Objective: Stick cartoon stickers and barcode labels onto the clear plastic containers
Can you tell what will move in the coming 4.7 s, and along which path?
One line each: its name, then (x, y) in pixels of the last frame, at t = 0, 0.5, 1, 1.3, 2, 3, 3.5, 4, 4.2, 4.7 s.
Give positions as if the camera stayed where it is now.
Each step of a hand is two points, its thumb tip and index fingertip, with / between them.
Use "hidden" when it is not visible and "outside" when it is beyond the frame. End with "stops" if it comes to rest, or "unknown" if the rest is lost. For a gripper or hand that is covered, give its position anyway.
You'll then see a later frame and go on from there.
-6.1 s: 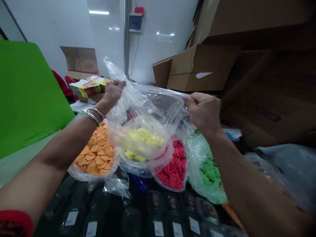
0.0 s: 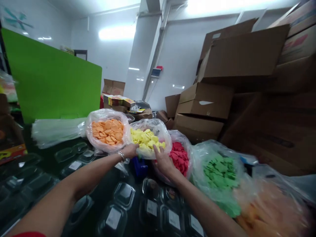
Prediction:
left hand: (138, 151)/(139, 145) (145, 120)/(146, 117) (142, 138)/(142, 137) (136, 140)/(143, 133) (104, 236)/(116, 215) unknown
right hand: (157, 158)/(156, 145) (157, 128)/(160, 126) unknown

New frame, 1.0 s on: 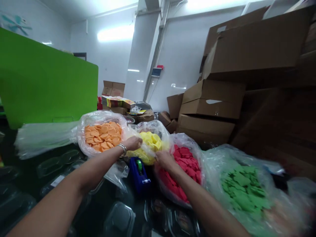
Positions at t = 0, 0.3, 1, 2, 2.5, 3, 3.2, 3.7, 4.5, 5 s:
left hand: (141, 145)/(141, 143) (132, 150)/(141, 140) outside unknown

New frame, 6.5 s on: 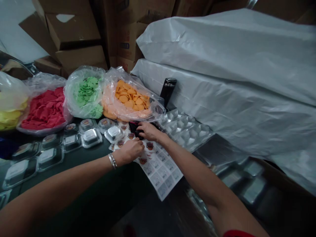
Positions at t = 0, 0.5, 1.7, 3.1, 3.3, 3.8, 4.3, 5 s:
sheet of cartoon burger stickers: (143, 150) (143, 151) (67, 209) (71, 209) (68, 211) stops
cartoon burger sticker: hidden hidden (72, 233) outside outside outside stops
left hand: (138, 149)/(139, 151) (141, 153)/(140, 154) outside/(56, 229) outside outside outside outside outside
right hand: (139, 134)/(136, 132) (139, 137)/(136, 132) outside outside outside outside outside outside

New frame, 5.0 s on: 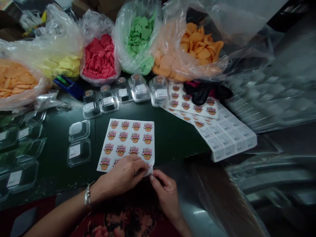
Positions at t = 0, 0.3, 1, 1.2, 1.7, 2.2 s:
sheet of cartoon burger stickers: (127, 147) (128, 147) (136, 144) stops
cartoon burger sticker: (147, 169) (147, 168) (112, 148) (92, 160) (34, 138) (72, 129)
left hand: (146, 171)/(146, 174) (142, 169)/(146, 172) (106, 158)/(110, 155) (87, 158)/(88, 149) (27, 137)/(36, 138) (56, 131)/(67, 128)
right hand: (150, 176)/(145, 176) (150, 174)/(147, 179) (107, 149)/(115, 158) (95, 163)/(100, 169) (82, 137)/(81, 136) (83, 135)/(71, 115)

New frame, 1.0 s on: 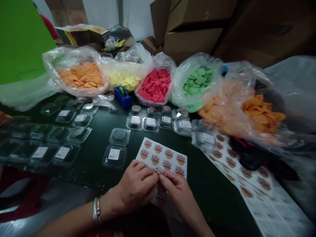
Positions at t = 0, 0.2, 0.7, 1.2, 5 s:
cartoon burger sticker: (159, 173) (138, 176) (98, 130) (118, 132) hidden
clear clamshell container with barcode: (117, 147) (117, 147) (117, 147) (116, 146) (122, 133)
left hand: (152, 181)/(156, 179) (135, 171)/(138, 163) (95, 128)/(98, 131) (107, 129)/(115, 129) (145, 182)/(151, 182)
right hand: (156, 173)/(155, 183) (140, 180)/(139, 187) (127, 145)/(126, 144) (121, 140)/(121, 120) (179, 218)/(167, 208)

